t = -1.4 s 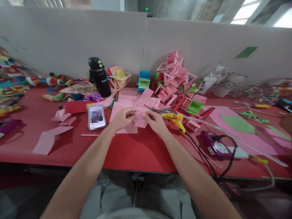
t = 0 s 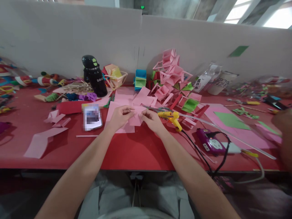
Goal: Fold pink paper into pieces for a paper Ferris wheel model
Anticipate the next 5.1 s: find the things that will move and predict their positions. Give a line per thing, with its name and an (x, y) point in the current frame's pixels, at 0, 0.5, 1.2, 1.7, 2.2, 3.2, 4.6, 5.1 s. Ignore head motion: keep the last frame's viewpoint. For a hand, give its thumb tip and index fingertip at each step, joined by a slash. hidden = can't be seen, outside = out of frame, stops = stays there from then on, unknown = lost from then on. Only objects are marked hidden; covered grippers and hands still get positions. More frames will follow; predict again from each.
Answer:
folded pink paper piece: (137, 116) (138, 116) (139, 116) (138, 116) (139, 112) (139, 111) (136, 120) (135, 122)
left hand: (137, 112)/(135, 110) (137, 113)/(136, 110) (136, 115)/(136, 111) (138, 117)/(136, 117) (136, 115)/(139, 115) (136, 114)/(133, 112) (139, 118)/(137, 118) (137, 115)/(131, 118)

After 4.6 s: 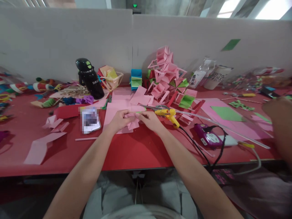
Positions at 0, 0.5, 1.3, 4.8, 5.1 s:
folded pink paper piece: (134, 120) (132, 122) (137, 113) (126, 122) (131, 118)
left hand: (136, 118)/(134, 117) (134, 115)/(129, 119) (139, 123)/(135, 127) unknown
right hand: (136, 116)/(137, 121) (135, 117)/(139, 122) (137, 114)/(140, 117) (128, 118)/(133, 120) (133, 117)/(137, 119)

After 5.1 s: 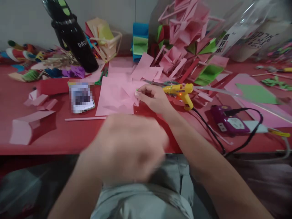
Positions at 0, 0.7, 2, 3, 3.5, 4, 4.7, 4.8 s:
folded pink paper piece: (131, 96) (134, 89) (138, 89) stops
left hand: (146, 121)/(143, 126) (134, 88)/(129, 93) (137, 94)/(135, 82) (137, 90)/(137, 90) (137, 92)/(137, 89) (136, 89)/(134, 86) stops
right hand: (135, 94)/(139, 97) (141, 90)/(140, 88) (141, 91)/(136, 90) (142, 90)/(140, 86) (143, 91)/(138, 91) (145, 93)/(138, 91) (138, 92)/(142, 89) (139, 92)/(142, 88)

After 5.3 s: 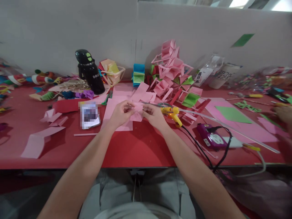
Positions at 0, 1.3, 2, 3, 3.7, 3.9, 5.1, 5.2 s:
left hand: (137, 111)/(135, 107) (138, 110)/(136, 105) (138, 111)/(140, 110) (140, 113)/(139, 112) (142, 114)/(141, 115) (140, 113)/(140, 114) (140, 113)/(140, 107) (139, 113)/(139, 108)
right hand: (138, 112)/(140, 109) (138, 111)/(141, 109) (139, 110)/(141, 111) (140, 110)/(140, 111) (141, 110)/(142, 113) (140, 109)/(141, 110) (142, 111)/(144, 116) (142, 113)/(145, 117)

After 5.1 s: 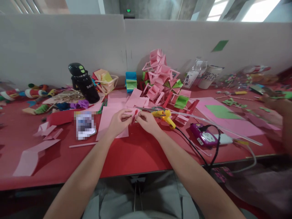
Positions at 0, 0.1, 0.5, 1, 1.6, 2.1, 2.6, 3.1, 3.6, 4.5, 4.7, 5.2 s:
left hand: (134, 119)/(133, 113) (133, 119)/(133, 114) (130, 118)/(130, 121) (134, 121)/(133, 110) (131, 112)/(130, 112) (132, 114)/(133, 111) (134, 113)/(133, 118) (136, 114)/(135, 116) (134, 114)/(135, 114) (131, 115)/(134, 112) (134, 114)/(136, 110) (130, 116)/(132, 114)

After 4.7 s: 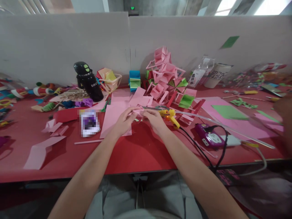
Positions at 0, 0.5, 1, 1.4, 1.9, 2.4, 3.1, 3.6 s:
folded pink paper piece: (139, 114) (137, 117) (136, 117) (135, 119) stops
left hand: (137, 113)/(140, 109) (134, 115)/(135, 113) (136, 115)/(135, 116) (137, 116)/(137, 119) (138, 117)/(136, 121) (137, 116)/(137, 120) stops

